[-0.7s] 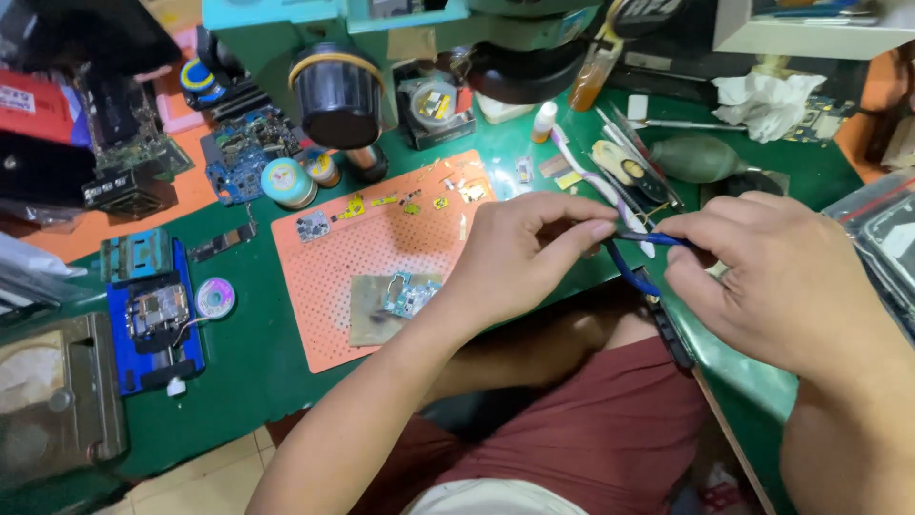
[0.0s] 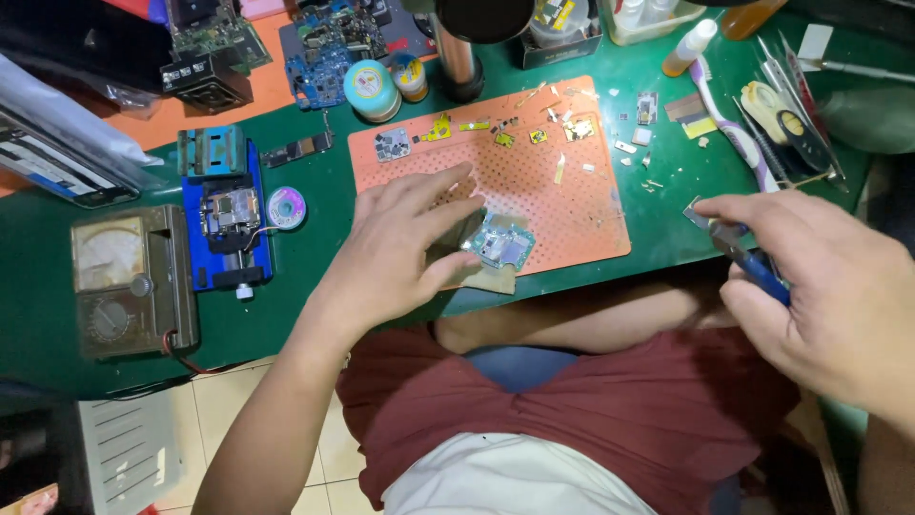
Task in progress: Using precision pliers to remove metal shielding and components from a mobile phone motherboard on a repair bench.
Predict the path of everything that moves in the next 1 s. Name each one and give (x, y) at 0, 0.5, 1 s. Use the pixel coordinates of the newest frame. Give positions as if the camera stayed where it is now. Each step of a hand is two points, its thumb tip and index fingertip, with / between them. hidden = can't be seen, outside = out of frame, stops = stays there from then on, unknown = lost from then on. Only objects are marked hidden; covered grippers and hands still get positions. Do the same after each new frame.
blue-handled pliers: (746, 257) (773, 243) (905, 58)
small teal phone motherboard: (499, 240) (576, 238) (705, 137)
left hand: (468, 266)/(477, 199) (532, 225)/(539, 193) (672, 236)/(742, 47)
right hand: (739, 283)/(707, 205) (722, 255)/(702, 206) (801, 107)/(763, 103)

